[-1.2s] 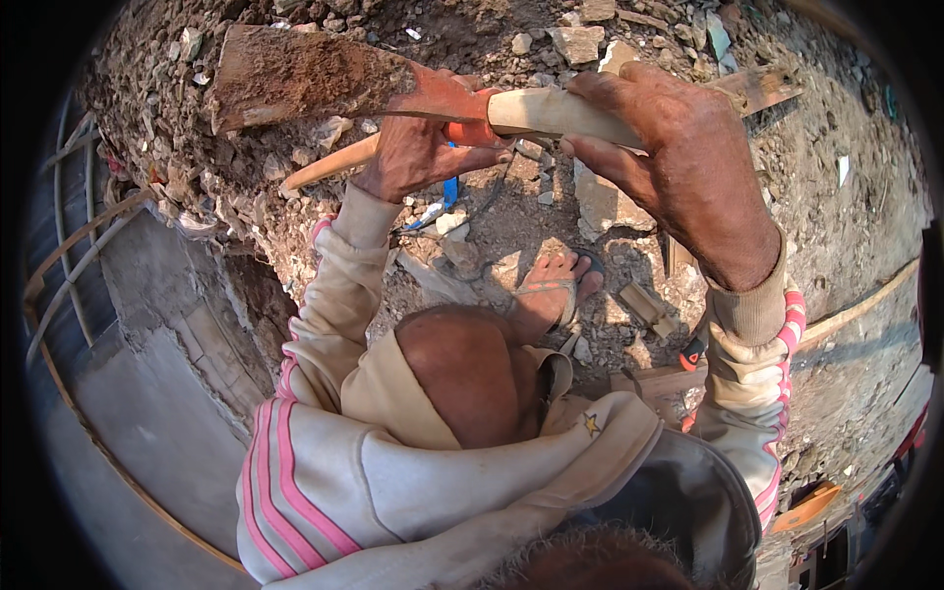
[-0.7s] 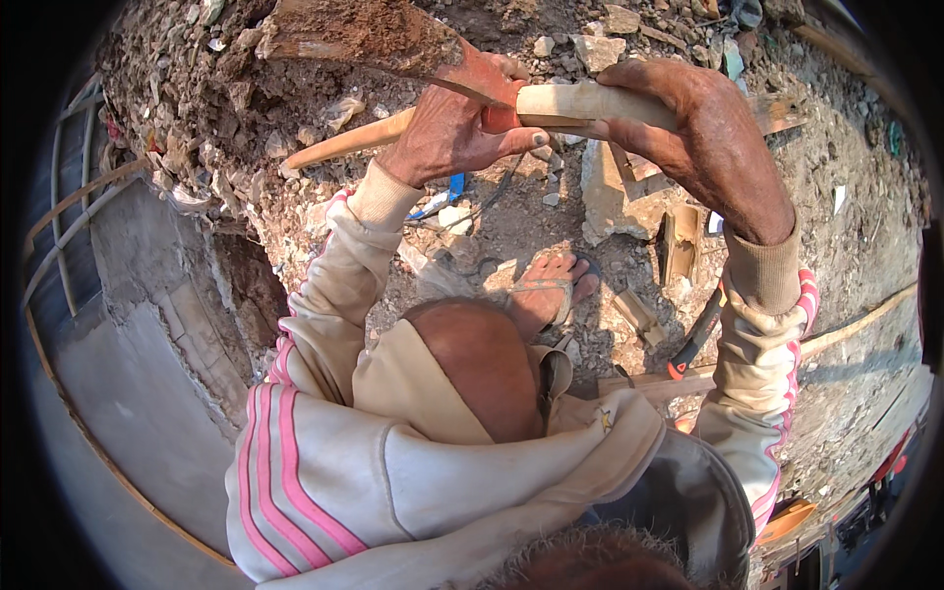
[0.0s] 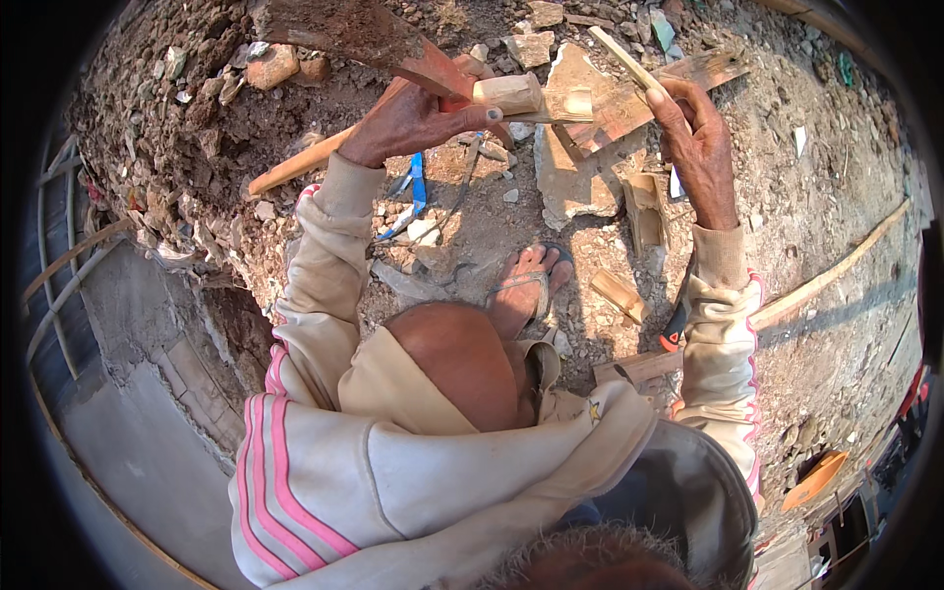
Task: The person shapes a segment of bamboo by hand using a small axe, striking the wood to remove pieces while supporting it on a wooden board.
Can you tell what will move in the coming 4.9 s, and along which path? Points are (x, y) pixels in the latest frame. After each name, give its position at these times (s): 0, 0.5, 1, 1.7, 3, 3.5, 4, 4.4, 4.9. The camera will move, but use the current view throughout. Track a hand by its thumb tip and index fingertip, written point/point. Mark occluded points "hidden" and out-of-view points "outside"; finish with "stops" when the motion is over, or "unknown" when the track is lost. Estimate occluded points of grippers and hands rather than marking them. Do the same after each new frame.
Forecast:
red pickaxe with wooden handle: (443, 81) (440, 72) (449, 70) (455, 70) (443, 68) (432, 71) (439, 67) stops
tapered bamboo wedge: (628, 63) (581, 187) (589, 187) (607, 165) (531, 68) (511, 52) (519, 53) (521, 53) (513, 49)
small axe with orange and black handle: (681, 307) (681, 307) (681, 307) (681, 307) (681, 307) (697, 235) (799, 203) (674, 150) (654, 144)
left hand: (496, 119)/(491, 87) (494, 117)/(486, 69) (493, 129)/(490, 66) (486, 103)/(480, 77) (481, 98)/(486, 74) (478, 96)/(475, 68) (480, 94)/(480, 66) (481, 92)/(478, 66) (471, 87)/(472, 66)
right hand: (655, 91)/(656, 90) (597, 211)/(617, 189) (623, 214)/(628, 187) (623, 205)/(630, 169) (561, 39)/outside (677, 254)/(699, 251) (795, 196)/(778, 174) (648, 173)/(637, 156) (612, 183)/(614, 163)

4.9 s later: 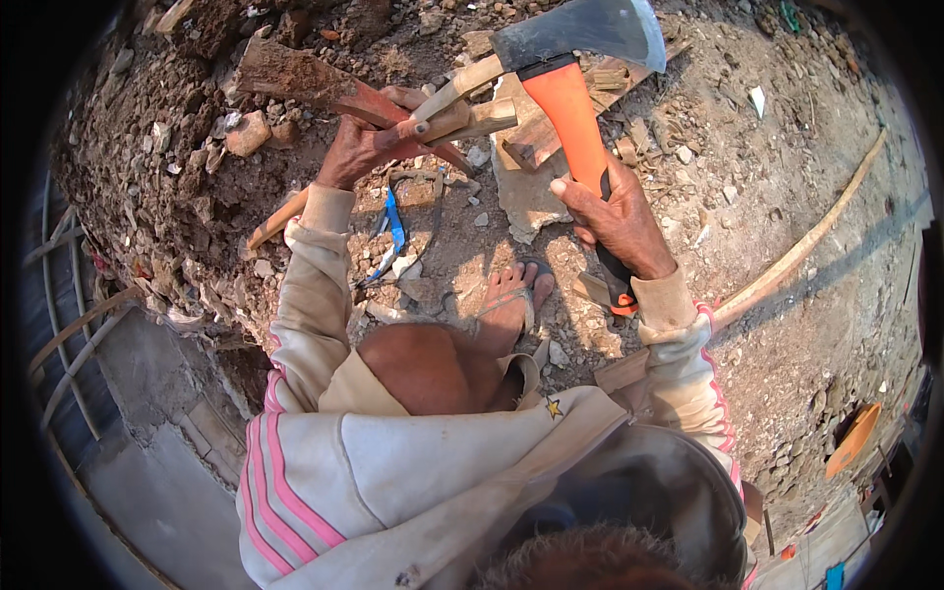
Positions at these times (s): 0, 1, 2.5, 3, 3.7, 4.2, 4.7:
red pickaxe with wooden handle: (386, 114) (389, 117) (413, 124) (404, 132) (398, 134) (400, 131) (399, 125)
tapered bamboo wedge: (460, 86) (564, 42) (564, 42) (564, 42) (472, 101) (467, 109) (463, 107)
small axe with orange and black handle: (581, 142) (675, 171) (678, 168) (678, 174) (677, 182) stops
left hand: (420, 129)/(421, 110) (431, 164)/(417, 113) (447, 169)/(432, 134) (449, 167)/(435, 131) (452, 174)/(445, 131) (451, 173)/(436, 132) (440, 139)/(435, 128)
right hand: (555, 189)/(557, 171) (659, 168)/(658, 177) (656, 181)/(659, 187) (584, 50)/(589, 41) (490, 79)/(495, 73) (477, 95)/(483, 91) (468, 88)/(473, 86)

